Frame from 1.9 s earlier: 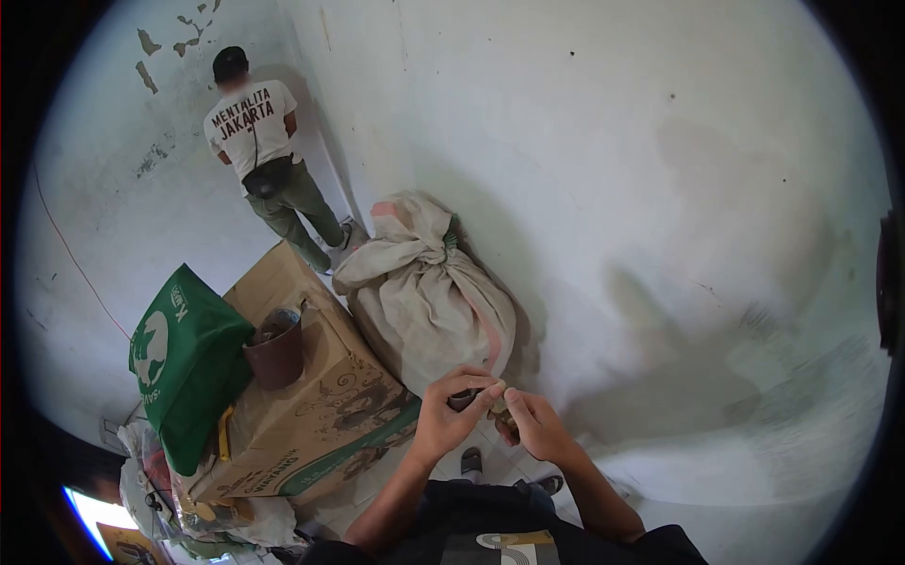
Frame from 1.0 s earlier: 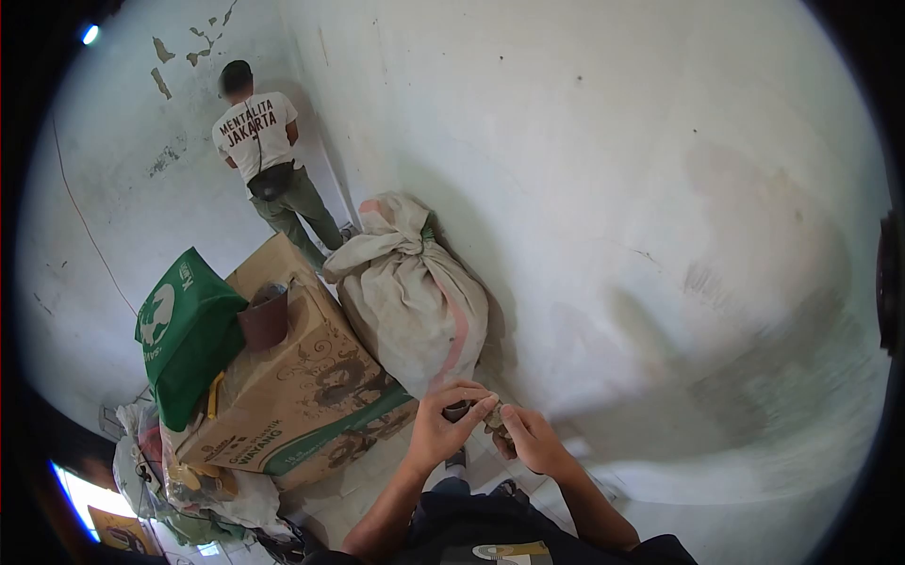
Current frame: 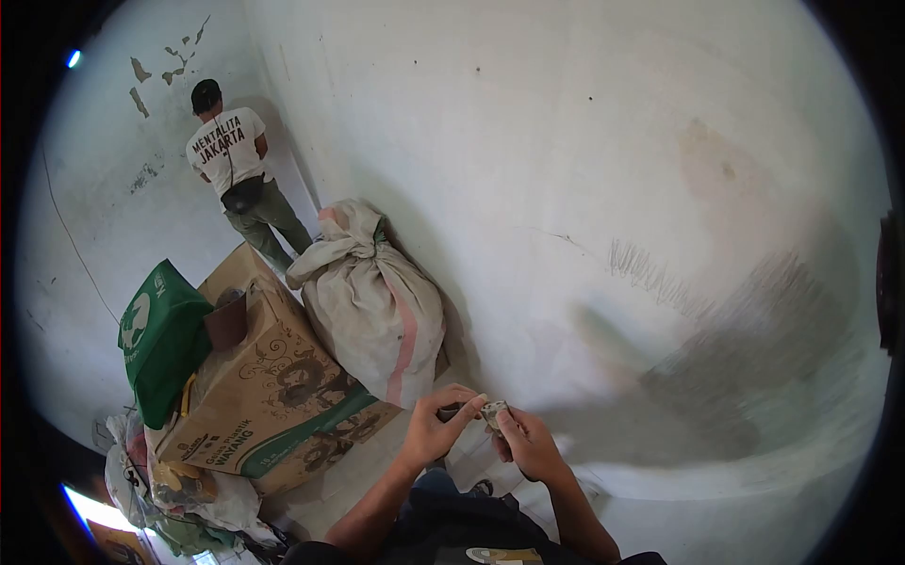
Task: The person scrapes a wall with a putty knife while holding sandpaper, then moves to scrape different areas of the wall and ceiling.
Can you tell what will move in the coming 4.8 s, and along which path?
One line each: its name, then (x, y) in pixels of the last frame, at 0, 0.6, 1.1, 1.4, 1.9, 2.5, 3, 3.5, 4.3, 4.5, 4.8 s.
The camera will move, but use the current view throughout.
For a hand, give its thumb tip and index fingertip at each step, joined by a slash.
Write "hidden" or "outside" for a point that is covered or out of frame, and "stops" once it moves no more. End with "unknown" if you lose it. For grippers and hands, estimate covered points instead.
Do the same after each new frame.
putty knife with dark green handle: (498, 424) (494, 373) (556, 335) (615, 348) (677, 351) (671, 356) (680, 346) (678, 351) (676, 351) (675, 355) (684, 339)
dark brown piece of sandpaper: (448, 412) (448, 358) (528, 303) (604, 324) (668, 333) (663, 339) (671, 328) (673, 329) (669, 329) (668, 334) (670, 321)
left hand: (478, 403)/(481, 402) (475, 351)/(479, 351) (555, 295)/(551, 302) (636, 319)/(632, 330) (697, 323)/(690, 342) (688, 326)/(685, 343) (700, 314)/(692, 337) (699, 313)/(689, 338) (695, 316)/(687, 340) (697, 318)/(687, 343) (697, 312)/(689, 335)
right hand: (503, 412)/(492, 433) (483, 360)/(476, 368) (559, 331)/(534, 347) (628, 342)/(597, 352) (688, 347)/(658, 358) (680, 353)/(651, 357) (685, 345)/(657, 352) (684, 347)/(657, 348) (682, 345)/(655, 350) (680, 349)/(654, 359) (691, 335)/(664, 341)

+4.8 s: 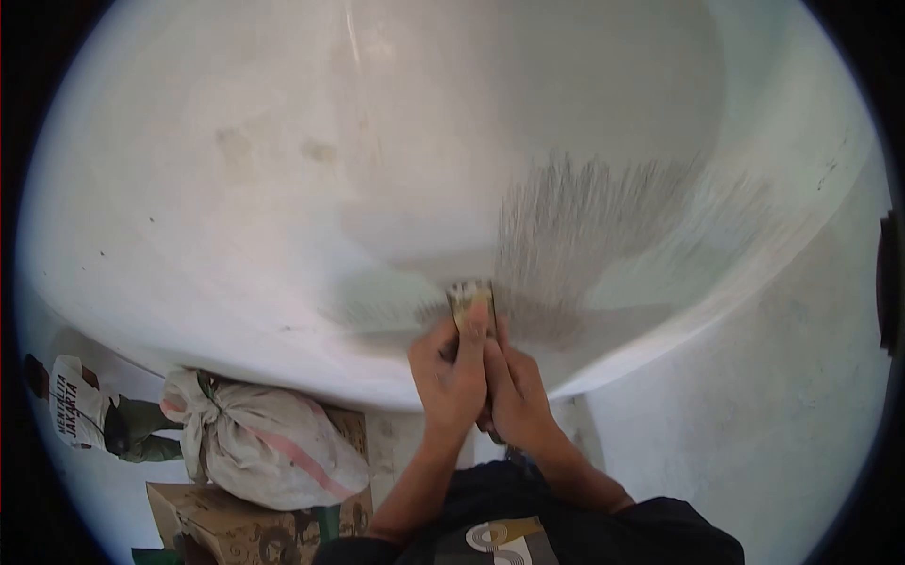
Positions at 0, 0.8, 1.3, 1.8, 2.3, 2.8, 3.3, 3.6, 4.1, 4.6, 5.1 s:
putty knife with dark green handle: (484, 353) (487, 374) (479, 371) (470, 371) (471, 358) (466, 369) (481, 385) (480, 376) (497, 437) (498, 547) (489, 535)
dark brown piece of sandpaper: (448, 350) (455, 360) (449, 362) (439, 360) (435, 353) (432, 358) (452, 377) (452, 372) (468, 442) (470, 552) (458, 541)
left hand: (476, 313)/(490, 339) (479, 315)/(492, 344) (471, 299)/(484, 329) (459, 325)/(476, 342) (461, 318)/(473, 347) (454, 322)/(476, 341) (477, 349)/(492, 363) (476, 341)/(497, 351) (493, 409)/(511, 415) (501, 537)/(509, 534) (488, 520)/(497, 525)
right hand: (489, 344)/(463, 368) (486, 351)/(466, 335) (482, 353)/(459, 340) (473, 351)/(457, 333) (472, 351)/(454, 337) (468, 358)/(445, 359) (483, 375)/(463, 372) (484, 370)/(471, 381) (500, 430)/(482, 407) (500, 535)/(478, 514) (492, 514)/(470, 504)

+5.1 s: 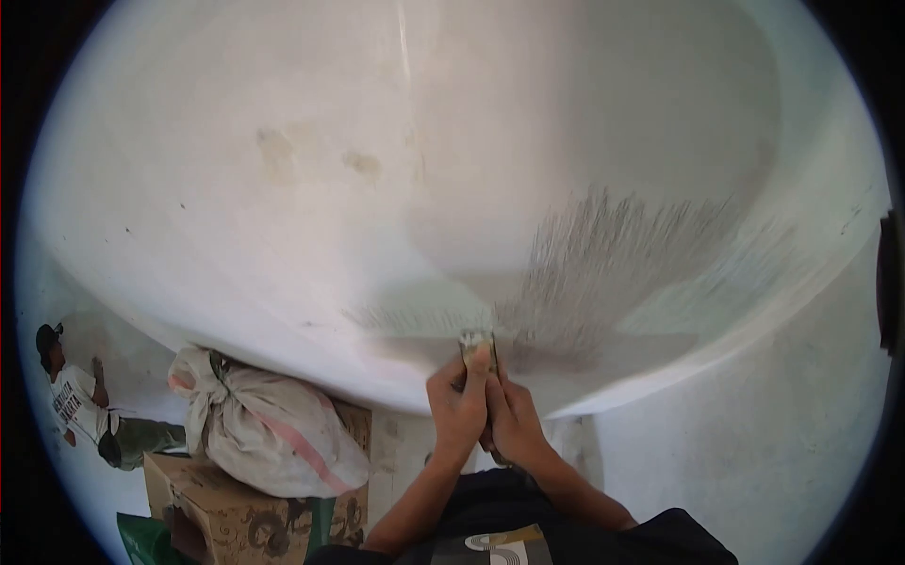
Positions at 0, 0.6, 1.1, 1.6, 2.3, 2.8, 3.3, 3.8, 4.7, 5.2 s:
putty knife with dark green handle: (488, 390) (456, 328) (462, 351) (467, 350) (470, 363) (468, 357) (463, 351) (441, 302) (433, 248) (445, 267)
dark brown piece of sandpaper: (458, 383) (418, 320) (433, 342) (436, 339) (437, 350) (435, 344) (431, 339) (412, 292) (409, 235) (420, 260)
left hand: (482, 341)/(493, 368) (447, 280)/(468, 314) (454, 306)/(469, 328) (454, 294)/(470, 317) (455, 314)/(478, 332) (453, 305)/(472, 327) (447, 302)/(469, 318) (429, 259)/(447, 279) (414, 203)/(430, 219) (431, 233)/(446, 250)
right hand: (489, 369)/(468, 374) (463, 317)/(434, 340) (465, 337)/(444, 357) (466, 328)/(450, 343) (470, 349)/(455, 363) (464, 337)/(448, 351) (463, 332)/(451, 349) (446, 299)/(434, 312) (430, 241)/(418, 256) (446, 256)/(435, 273)

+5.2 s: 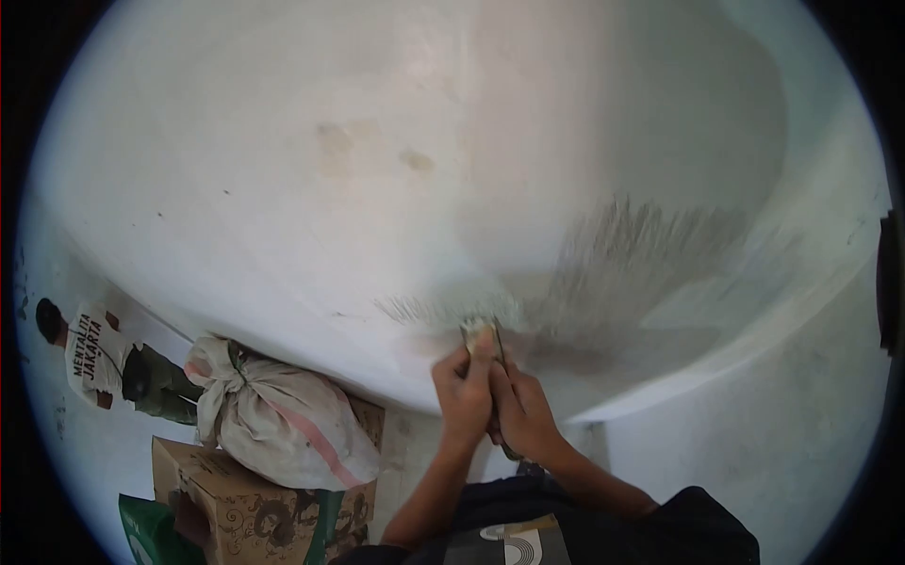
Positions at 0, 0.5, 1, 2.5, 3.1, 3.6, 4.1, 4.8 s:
putty knife with dark green handle: (493, 381) (504, 400) (506, 324) (239, 529) (283, 515) (408, 461) (507, 326) (495, 310)
dark brown piece of sandpaper: (461, 369) (480, 384) (479, 311) outside hidden hidden hidden hidden
left hand: (483, 334)/(500, 351) (508, 357)/(517, 373) (502, 278)/(512, 297) (201, 559)/(192, 563) (191, 549)/(184, 549) (379, 422)/(398, 409) (491, 284)/(517, 298) (485, 273)/(512, 290)
right hand: (497, 366)/(480, 375) (510, 385)/(492, 379) (509, 304)/(485, 317) (242, 544)/(242, 535) (270, 509)/(272, 505) (392, 430)/(385, 422) (509, 284)/(495, 289) (495, 273)/(481, 282)

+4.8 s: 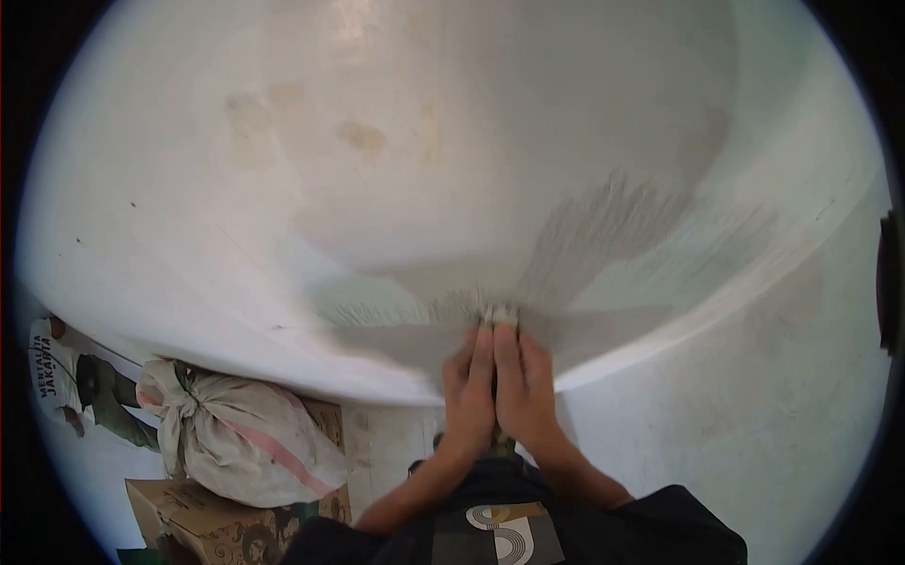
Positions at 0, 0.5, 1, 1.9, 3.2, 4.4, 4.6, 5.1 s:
putty knife with dark green handle: (498, 376) (493, 383) (475, 369) (451, 394) (423, 382) (434, 471) (436, 499) (428, 526)
left hand: (487, 334)/(514, 348) (477, 334)/(496, 335) (459, 330)/(481, 323) (426, 344)/(458, 353) (404, 336)/(437, 344) (415, 443)/(447, 444) (420, 478)/(451, 477) (416, 495)/(446, 489)
right hand: (500, 334)/(479, 339) (499, 326)/(479, 325) (474, 327)/(462, 336) (446, 341)/(424, 348) (422, 335)/(422, 348) (435, 455)/(424, 444) (435, 479)/(420, 474) (434, 498)/(423, 486)

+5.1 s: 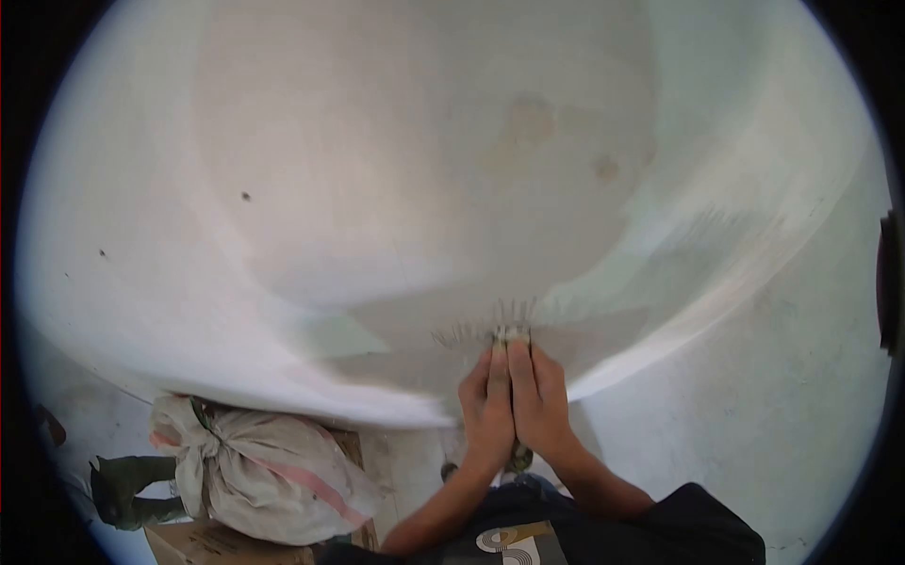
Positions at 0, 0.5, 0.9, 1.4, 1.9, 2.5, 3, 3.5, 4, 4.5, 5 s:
putty knife with dark green handle: (513, 394) (502, 391) (488, 340) (485, 323) (487, 305) (476, 265) (473, 290) (468, 306) (469, 312) (475, 359) (527, 338)
left hand: (496, 345)/(518, 355) (482, 347)/(508, 359) (469, 300)/(494, 318) (464, 285)/(491, 300) (471, 246)/(493, 271) (457, 224)/(481, 246) (451, 243)/(479, 263) (448, 256)/(474, 270) (449, 270)/(477, 286) (454, 320)/(482, 330) (524, 301)/(543, 311)
right hand: (514, 335)/(497, 347) (501, 341)/(479, 355) (488, 297)/(474, 317) (483, 280)/(464, 300) (487, 255)/(472, 272) (474, 206)/(453, 231) (471, 244)/(455, 264) (466, 251)/(450, 270) (467, 264)/(449, 288) (472, 322)/(474, 308) (531, 328)/(511, 334)

